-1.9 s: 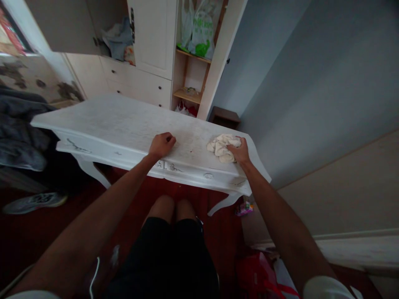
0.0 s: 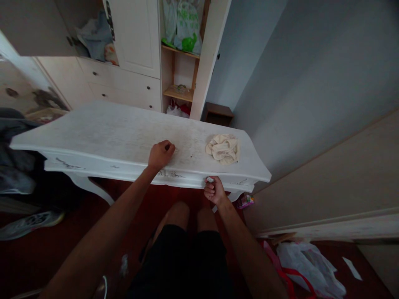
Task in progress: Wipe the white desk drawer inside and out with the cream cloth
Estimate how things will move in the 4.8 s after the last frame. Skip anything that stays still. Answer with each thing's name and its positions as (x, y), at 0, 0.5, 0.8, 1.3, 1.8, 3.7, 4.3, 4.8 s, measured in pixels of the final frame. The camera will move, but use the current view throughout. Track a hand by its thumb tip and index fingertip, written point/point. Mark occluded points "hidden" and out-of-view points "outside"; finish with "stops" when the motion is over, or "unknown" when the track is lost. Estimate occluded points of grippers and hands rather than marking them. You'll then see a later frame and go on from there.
cream cloth: (223, 149) (223, 149) (223, 149) (223, 149) (223, 149) (195, 196) (189, 188) (199, 188)
white desk drawer: (209, 179) (210, 179) (212, 181) (214, 192) (216, 213) (215, 217) (216, 217) (211, 216)
left hand: (173, 145)/(172, 151) (172, 145)/(172, 150) (171, 145)/(171, 150) (172, 146)/(171, 151) (177, 148)/(175, 150) (206, 197)/(203, 188) (202, 187)/(190, 171) (214, 182)/(201, 172)
right hand: (209, 177)/(209, 180) (209, 177)/(209, 181) (209, 180)/(207, 185) (212, 207)/(209, 215) (213, 249)/(206, 261) (210, 253)/(200, 258) stops

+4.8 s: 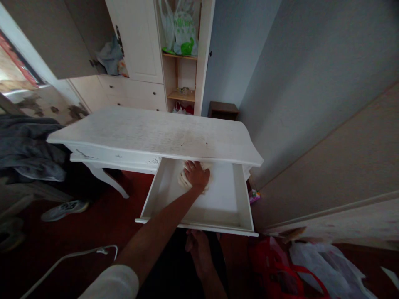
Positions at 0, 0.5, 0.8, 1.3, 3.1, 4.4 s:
cream cloth: (193, 176) (221, 175) (221, 180) (223, 207) hidden (192, 174)
white desk drawer: (199, 197) (198, 196) (197, 197) (196, 196) (207, 201) (204, 199)
left hand: (206, 169)/(194, 161) (237, 182)/(233, 165) (229, 192)/(237, 180) (227, 223)/(237, 222) unknown

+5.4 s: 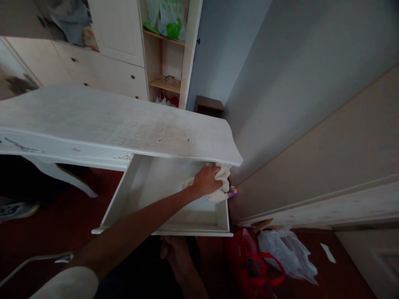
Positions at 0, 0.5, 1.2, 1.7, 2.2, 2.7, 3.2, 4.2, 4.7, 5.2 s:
cream cloth: (215, 183) (216, 222) (128, 209) (139, 170) (147, 191) (162, 175) (168, 171) (201, 181) (199, 205) (165, 208)
white desk drawer: (171, 198) (176, 199) (182, 201) (182, 200) (181, 201) (179, 199) (177, 198) (173, 195) (170, 194) (178, 197)
left hand: (219, 181)/(220, 173) (226, 244)/(233, 236) (110, 226)/(132, 205) (128, 173)/(136, 157) (147, 189)/(158, 177) (161, 176)/(161, 166) (173, 166)/(168, 162) (209, 185)/(210, 179) (206, 217)/(209, 215) (158, 213)/(168, 208)

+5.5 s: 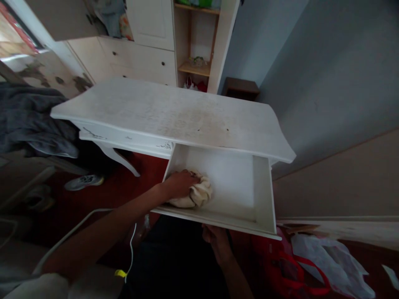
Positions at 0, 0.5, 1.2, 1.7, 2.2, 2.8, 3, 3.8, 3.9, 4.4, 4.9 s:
cream cloth: (194, 191) (199, 167) (188, 109) (186, 113) (183, 115) stops
white desk drawer: (218, 189) (222, 192) (219, 191) (217, 186) (215, 185) (217, 188) (216, 186) (221, 163) (221, 160) (218, 155) (220, 154)
left hand: (189, 187)/(198, 182) (197, 164)/(204, 162) (186, 113)/(193, 100) (181, 115)/(169, 96) (166, 105)/(164, 109) (170, 109)/(163, 110) (170, 108)/(163, 109) (169, 110)/(166, 111) stops
right hand: (208, 221)/(204, 228) (208, 221)/(205, 227) (210, 221)/(203, 228) (209, 221)/(203, 225) (217, 226)/(207, 227) (219, 223)/(208, 225) (217, 219)/(207, 220) (222, 170)/(216, 173) (221, 165)/(215, 168) (221, 154)/(215, 158) (236, 148)/(236, 156)

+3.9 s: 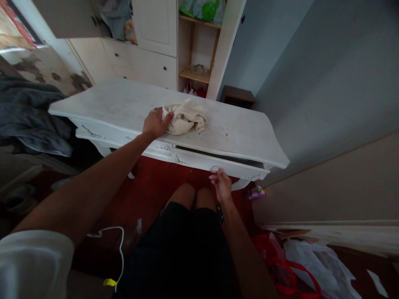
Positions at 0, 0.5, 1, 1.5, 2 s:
left hand: (172, 113)/(168, 114) (171, 114)/(168, 114) (171, 114)/(167, 114) (188, 98)/(173, 106) (195, 121)/(187, 108)
right hand: (219, 169)/(213, 172) (220, 158)/(214, 161) (235, 152)/(234, 160) (265, 132)/(264, 142) (265, 133)/(264, 143)

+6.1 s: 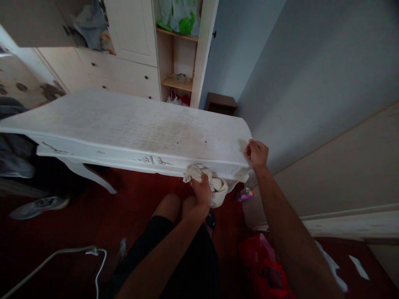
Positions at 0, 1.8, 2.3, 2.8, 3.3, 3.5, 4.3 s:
cream cloth: (209, 183) (171, 182) (210, 185) (208, 173) (205, 152) (179, 112) (187, 134)
left hand: (204, 174)/(199, 168) (172, 174)/(171, 169) (209, 177)/(205, 172) unknown

